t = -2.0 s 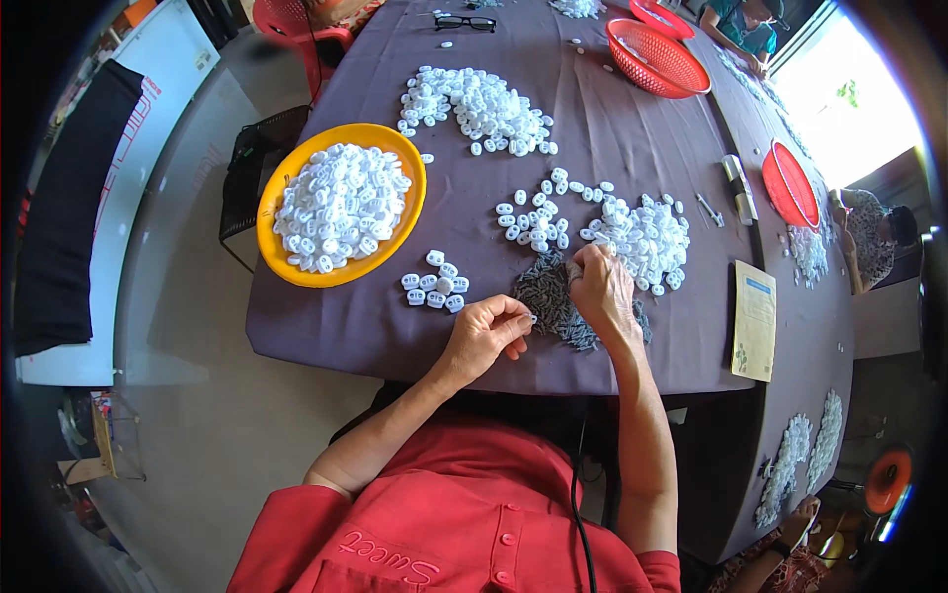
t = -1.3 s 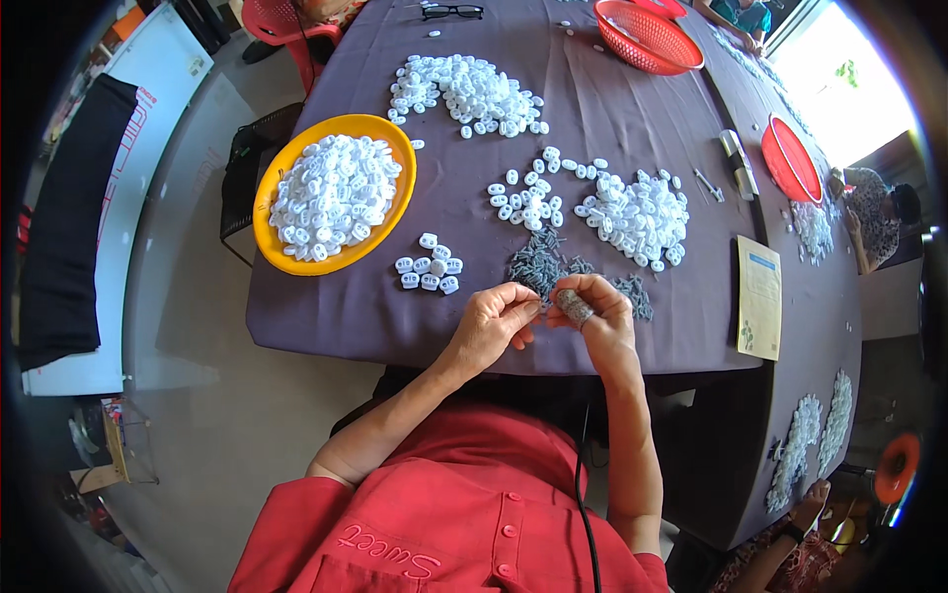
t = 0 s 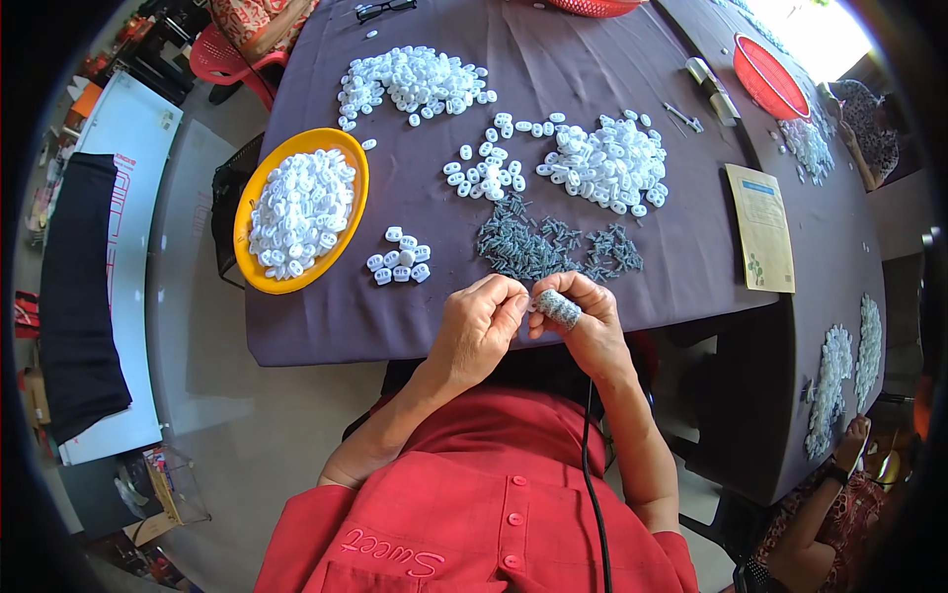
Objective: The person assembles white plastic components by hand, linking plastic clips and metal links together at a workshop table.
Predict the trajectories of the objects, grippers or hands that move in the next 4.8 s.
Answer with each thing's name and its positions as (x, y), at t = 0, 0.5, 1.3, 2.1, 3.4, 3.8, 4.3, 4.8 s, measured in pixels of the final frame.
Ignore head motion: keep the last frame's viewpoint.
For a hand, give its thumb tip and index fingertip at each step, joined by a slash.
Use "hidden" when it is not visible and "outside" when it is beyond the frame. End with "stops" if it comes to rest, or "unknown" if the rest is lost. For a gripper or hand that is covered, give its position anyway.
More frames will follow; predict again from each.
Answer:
small white plastic insert: (530, 301) (532, 301) (530, 297) (516, 294) (502, 276) (504, 278) (498, 276) (515, 288)
left hand: (522, 296)/(519, 300) (524, 290)/(523, 294) (524, 293)/(527, 296) (511, 290)/(516, 293) (497, 275)/(500, 275) (499, 277)/(503, 279) (493, 274)/(498, 275) (510, 282)/(513, 286)
right hand: (547, 296)/(539, 290) (544, 299)/(537, 295) (545, 298)/(539, 290) (534, 295)/(531, 278) (550, 212)/(539, 194) (531, 185)/(537, 182) (538, 254)/(532, 237) (542, 279)/(532, 269)

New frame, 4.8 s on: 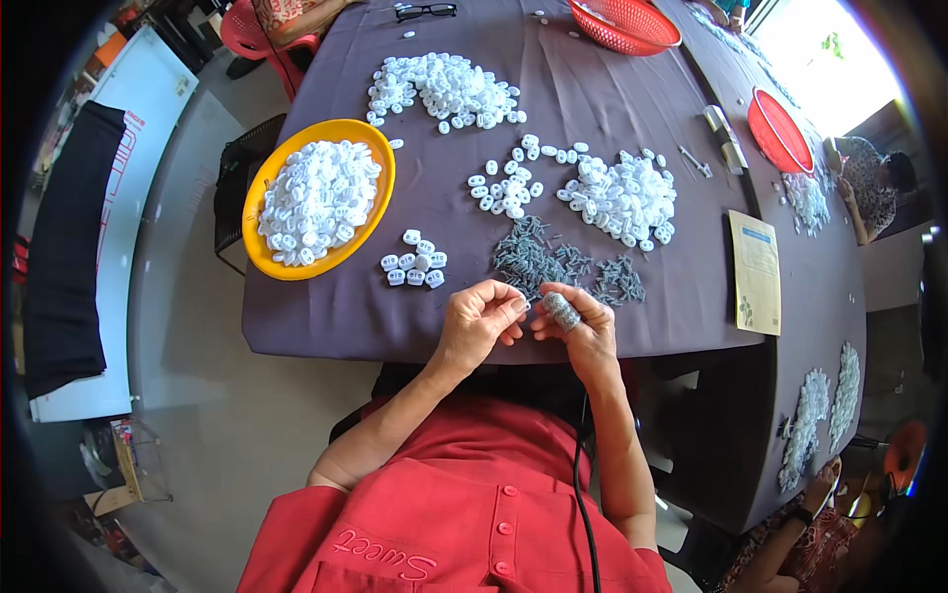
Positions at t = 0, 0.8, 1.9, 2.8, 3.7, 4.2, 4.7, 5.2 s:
white oval plastic housing: (544, 298) (544, 298) (533, 301) (537, 308) (528, 311) (525, 312) stops
right hand: (552, 299)/(542, 288) (548, 307)/(547, 289) (541, 313)/(537, 293) (533, 320)/(538, 288) (524, 319)/(527, 294) (525, 321)/(524, 299) stops

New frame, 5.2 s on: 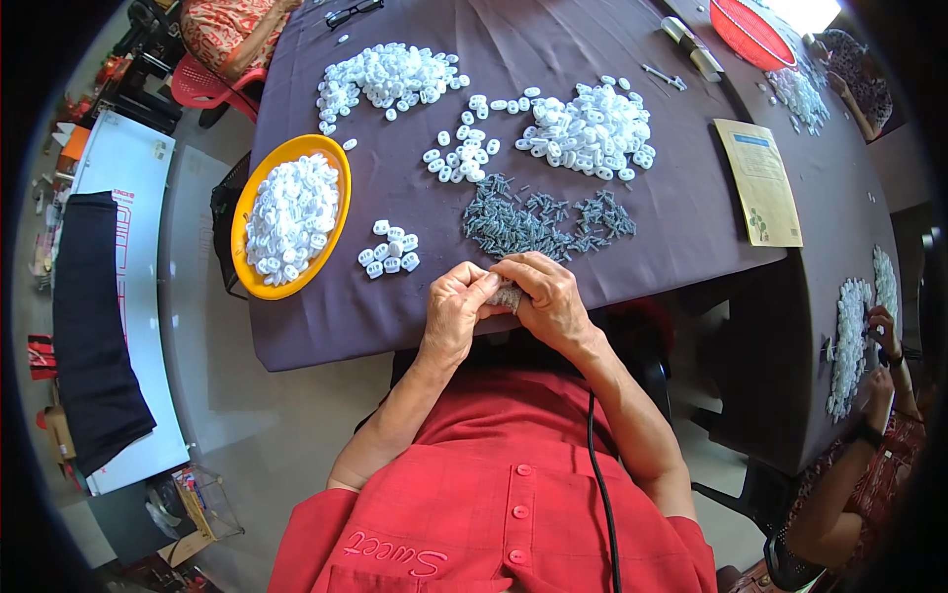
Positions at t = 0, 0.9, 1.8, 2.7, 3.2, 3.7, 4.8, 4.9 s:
white oval plastic housing: (503, 277) (498, 279) (499, 280) (495, 281) (498, 282) (453, 271) (388, 269) (388, 269)
left hand: (489, 273)/(496, 280) (485, 270)/(494, 277) (489, 270)/(496, 278) (488, 272)/(495, 276) (491, 273)/(498, 278) (462, 261)/(471, 266) (497, 189)/(496, 187) (508, 185)/(505, 181)
right hand: (511, 289)/(500, 268) (502, 297)/(499, 260) (505, 292)/(501, 265) (507, 293)/(500, 265) (513, 289)/(502, 266) (500, 293)/(499, 263) (605, 229)/(607, 221) (600, 230)/(604, 221)

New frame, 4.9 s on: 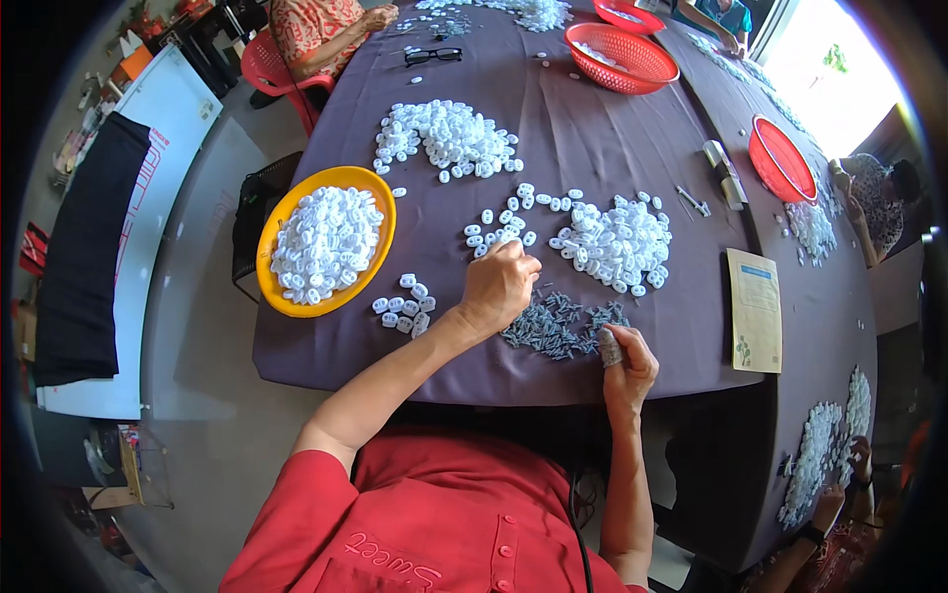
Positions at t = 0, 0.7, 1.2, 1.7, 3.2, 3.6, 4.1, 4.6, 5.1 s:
small white plastic insert: hidden hidden hidden hidden hidden hidden hidden (483, 234) (514, 265)
left hand: (534, 276)/(533, 272) (549, 268)/(545, 268) (576, 327)/(578, 327) (582, 335)/(577, 343) (478, 234)/(481, 227) (465, 236)/(470, 227) (477, 244)/(477, 228) (478, 238)/(472, 232) (513, 275)/(509, 268)
right hand: (604, 336)/(610, 329) (599, 343)/(602, 332) (584, 352)/(587, 333) (583, 352)/(587, 343) stops

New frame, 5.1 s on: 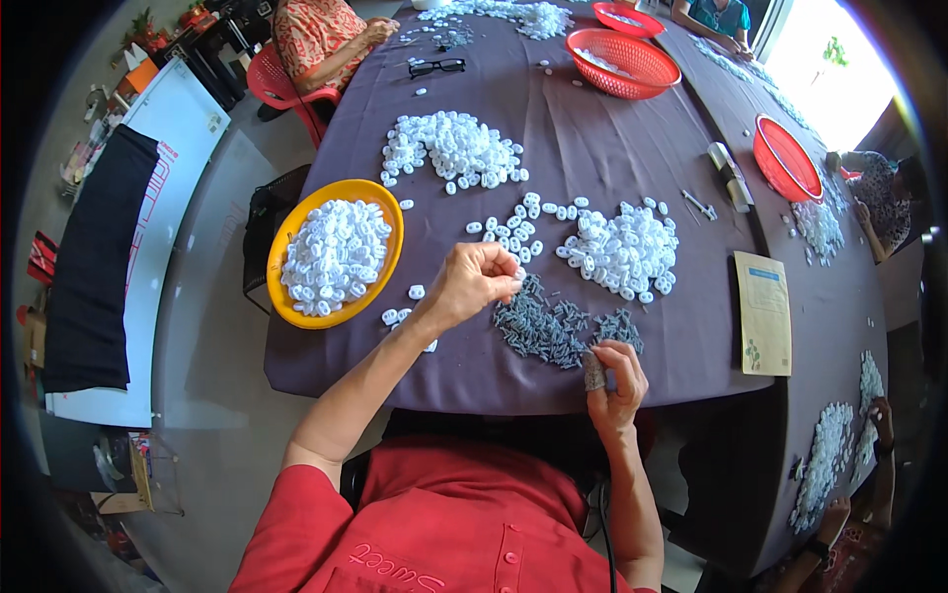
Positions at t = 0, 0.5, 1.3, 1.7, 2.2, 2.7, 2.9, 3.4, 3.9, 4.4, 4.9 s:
small white plastic insert: (520, 274) (526, 303) (535, 352) (541, 356) (545, 358) (541, 361) (540, 364) (538, 366) (536, 367) (517, 357) (500, 347)
left hand: (518, 284)/(515, 277) (531, 351)/(532, 345) (531, 349)/(534, 353) (536, 355)/(537, 359) (538, 360)/(542, 356) (537, 362)/(536, 362) (536, 362)/(535, 360) (538, 367)/(538, 369) (531, 367)/(532, 369) (531, 365)/(533, 368) (497, 348)/(500, 348)
right hand: (595, 360)/(599, 352) (546, 359)/(547, 344) (552, 351)/(551, 343) (561, 359)/(558, 352) (562, 364)/(557, 355) (556, 373)/(551, 360) (555, 376)/(549, 363) (555, 378)/(547, 371) (549, 380)/(543, 360) (548, 375)/(542, 365) (574, 362)/(572, 341)

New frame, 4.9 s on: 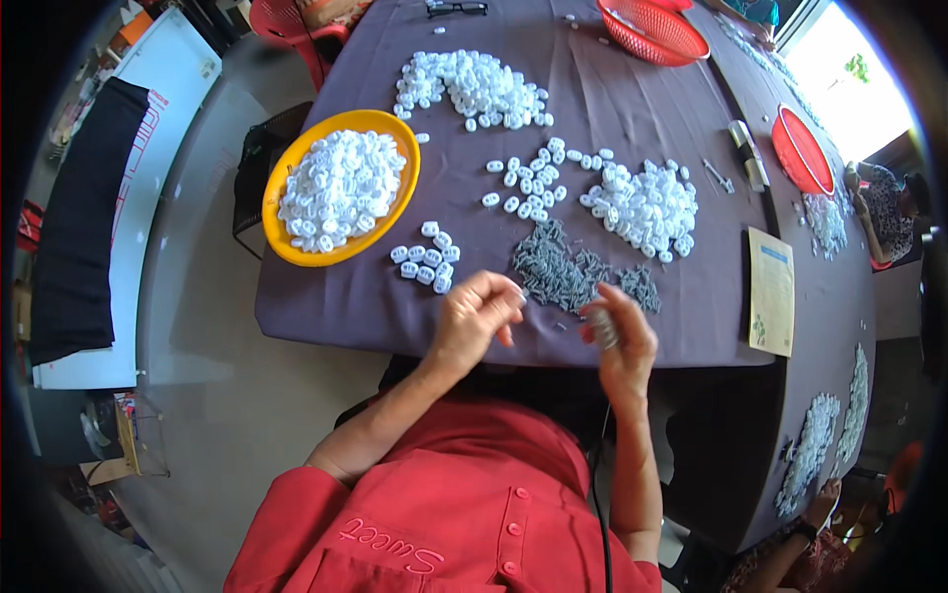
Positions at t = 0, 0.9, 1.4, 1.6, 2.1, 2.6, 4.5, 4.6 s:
white oval plastic housing: hidden hidden hidden (563, 209) (560, 246) (557, 290) (578, 301) (580, 301)
small white plastic insert: (520, 295) (537, 270) (539, 267) (539, 266) (541, 263) (551, 278) (568, 306) (570, 307)
left hand: (517, 296)/(520, 296) (535, 270)/(536, 272) unknown
right hand: (596, 317)/(596, 295) (574, 210)/(559, 197) (576, 202)/(558, 194) (568, 209)/(567, 203) (554, 283)/(547, 265) (563, 297)/(559, 283) (590, 311)/(587, 294) (590, 310)/(587, 294)

